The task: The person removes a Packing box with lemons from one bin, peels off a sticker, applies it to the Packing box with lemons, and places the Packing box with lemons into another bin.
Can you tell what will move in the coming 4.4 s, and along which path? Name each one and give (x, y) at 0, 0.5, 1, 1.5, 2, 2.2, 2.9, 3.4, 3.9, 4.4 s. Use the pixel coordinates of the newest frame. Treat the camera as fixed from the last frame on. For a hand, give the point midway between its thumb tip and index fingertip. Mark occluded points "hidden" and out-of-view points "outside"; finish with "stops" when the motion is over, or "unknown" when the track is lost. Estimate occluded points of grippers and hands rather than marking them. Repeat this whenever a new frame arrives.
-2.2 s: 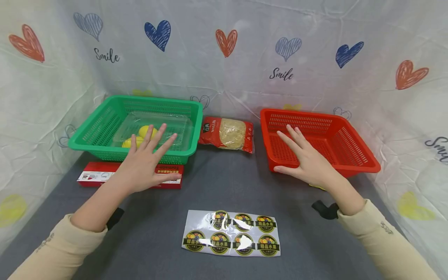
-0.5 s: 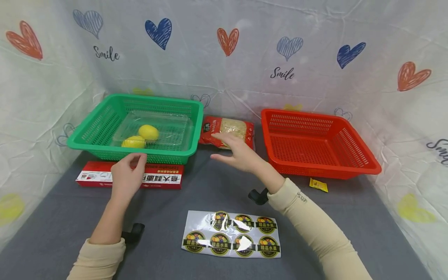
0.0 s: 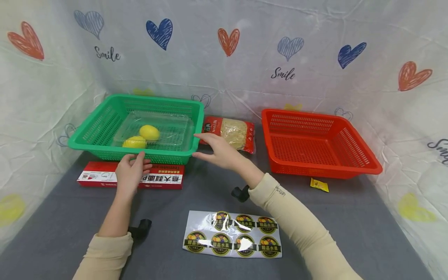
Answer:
right hand: (192, 146) (183, 147) (172, 139) (169, 128) (172, 125) (173, 125) (173, 127) (172, 127) (170, 126) (169, 123)

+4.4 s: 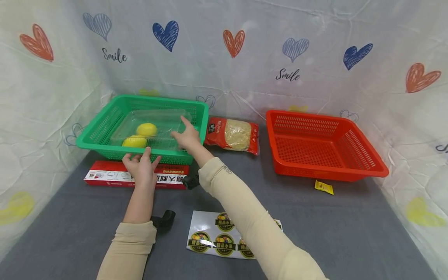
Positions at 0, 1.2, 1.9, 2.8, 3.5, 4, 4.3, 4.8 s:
clear plastic box with two lemons: (153, 128) (162, 119) (181, 119) (220, 142) (235, 155) (237, 165) (237, 170) (237, 171)
right hand: (174, 123) (193, 113) (218, 113) (255, 138) (272, 154) (273, 163) (272, 168) (273, 170)

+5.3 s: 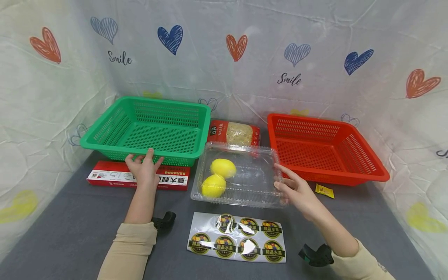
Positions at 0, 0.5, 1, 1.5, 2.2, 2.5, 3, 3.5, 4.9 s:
clear plastic box with two lemons: (238, 174) (239, 178) (237, 188) (236, 184) (233, 179) stops
left hand: (140, 149) (140, 150) (140, 149) (141, 149) (140, 150) (141, 149) (141, 150) (141, 149) (181, 187)
right hand: (273, 174) (275, 179) (270, 188) (268, 185) (264, 180) (264, 181) (263, 181) (263, 181) (274, 196)

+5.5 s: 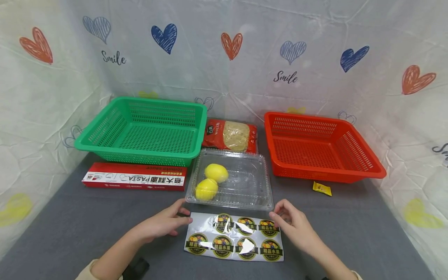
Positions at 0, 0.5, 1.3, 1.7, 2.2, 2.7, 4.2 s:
left hand: (189, 211) (191, 214) (197, 220) (203, 218) (208, 218) (210, 218) (215, 219)
right hand: (270, 215) (254, 232) (240, 233) (235, 229) (233, 229) (228, 229) (214, 232)

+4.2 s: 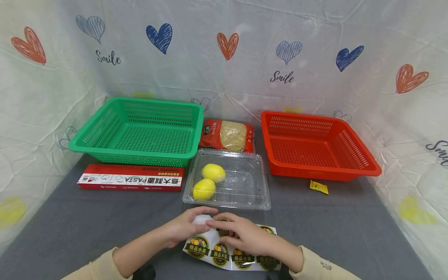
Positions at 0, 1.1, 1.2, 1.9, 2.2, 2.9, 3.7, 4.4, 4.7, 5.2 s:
round black and gold fruit sticker: (225, 230) (232, 225) (234, 224) (242, 217) (244, 215) (232, 217) (228, 215) (226, 202) (226, 195) (227, 186)
white sheet of round stickers: (232, 242) (230, 241) (230, 239) (229, 232) stops
left hand: (213, 220) (208, 219) (208, 219) (201, 215) (194, 214) (218, 221) (222, 214) (215, 201) (214, 195) (216, 188)
right hand: (211, 233) (223, 228) (224, 227) (234, 218) (238, 215) (229, 214) (225, 211) (233, 199) (235, 197) (237, 187)

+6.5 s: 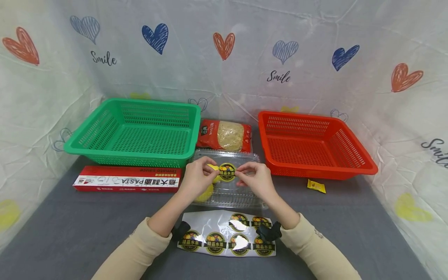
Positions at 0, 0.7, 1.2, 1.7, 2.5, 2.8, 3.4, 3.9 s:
left hand: (216, 170) (215, 170) (216, 172) (215, 173) (215, 171) (212, 171) (199, 169) (195, 168)
right hand: (234, 173) (232, 174) (232, 174) (234, 174) (233, 174) (233, 176) (242, 177) (255, 175)

